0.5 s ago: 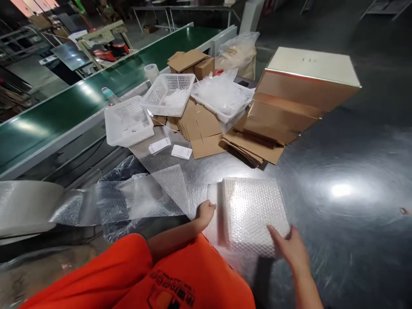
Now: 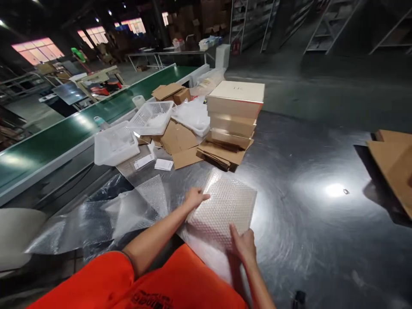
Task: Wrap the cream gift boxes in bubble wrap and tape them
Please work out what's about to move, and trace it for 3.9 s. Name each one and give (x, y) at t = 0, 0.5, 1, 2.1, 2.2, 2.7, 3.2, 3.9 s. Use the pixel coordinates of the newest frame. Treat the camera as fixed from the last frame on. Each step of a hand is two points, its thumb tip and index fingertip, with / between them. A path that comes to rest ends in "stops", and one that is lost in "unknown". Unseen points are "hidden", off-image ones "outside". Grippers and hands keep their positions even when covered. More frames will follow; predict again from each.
bubble-wrapped cream gift box: (222, 210) (242, 208) (241, 215) (250, 210) (247, 208) (259, 212) (255, 210) (247, 195)
yellow tape dispenser: hidden outside outside (244, 219) (241, 217) (223, 291) (226, 283) (243, 220)
left hand: (212, 197)/(206, 198) (239, 218)/(252, 207) (233, 221)/(243, 206) (239, 217)/(245, 194) (239, 222)/(241, 185) (236, 225)/(256, 196) (245, 226)/(254, 187) (246, 174)/(250, 167)
right hand: (232, 221)/(239, 227) (254, 248)/(249, 243) outside (259, 213)/(259, 224) (258, 213)/(257, 223) (227, 308)/(227, 304) (231, 298)/(229, 290) (246, 226)/(240, 227)

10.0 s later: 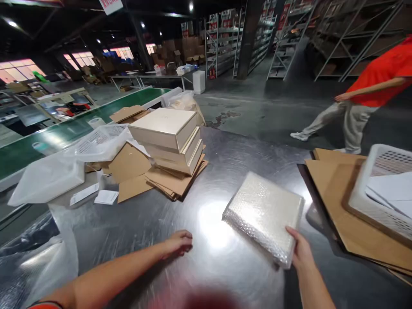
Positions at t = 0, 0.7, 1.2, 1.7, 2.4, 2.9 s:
bubble-wrapped cream gift box: hidden (266, 198) (256, 196) stops
long strip of bubble wrap: (42, 257) (42, 257) outside outside outside outside
left hand: (196, 243)/(192, 239) (132, 305)/(131, 302) (81, 265)/(84, 266) (88, 247)/(79, 251) (99, 263)/(110, 249) (108, 285)/(105, 260)

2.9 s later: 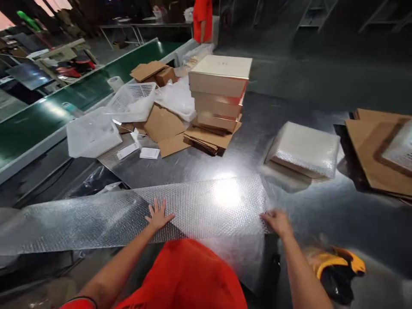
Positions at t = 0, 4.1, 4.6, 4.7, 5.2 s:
cream gift box: (221, 74) hidden (191, 192) stops
long strip of bubble wrap: (138, 215) (101, 206) (98, 207) stops
left hand: (173, 213)/(164, 199) (175, 201)/(177, 187) (170, 201)/(173, 187) (170, 201)/(173, 188) (167, 196)/(171, 186)

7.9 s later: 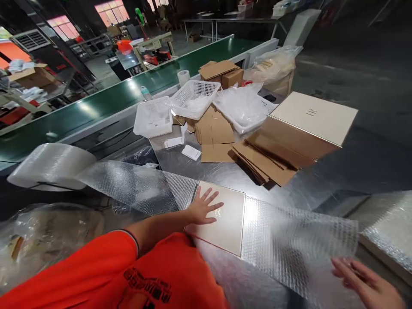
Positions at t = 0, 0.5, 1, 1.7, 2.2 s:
cream gift box: (218, 216) (209, 209) (213, 213) (219, 214) (218, 213)

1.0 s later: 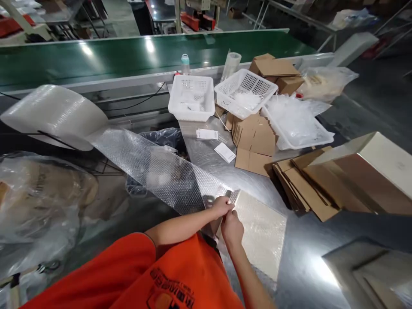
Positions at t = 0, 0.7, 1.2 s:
long strip of bubble wrap: (164, 170) (163, 174) (172, 177)
left hand: (234, 206)/(228, 209) (225, 205)/(226, 199) (239, 211)/(232, 204)
right hand: (227, 215)/(225, 214) (222, 221)/(226, 205) (241, 219)/(248, 203)

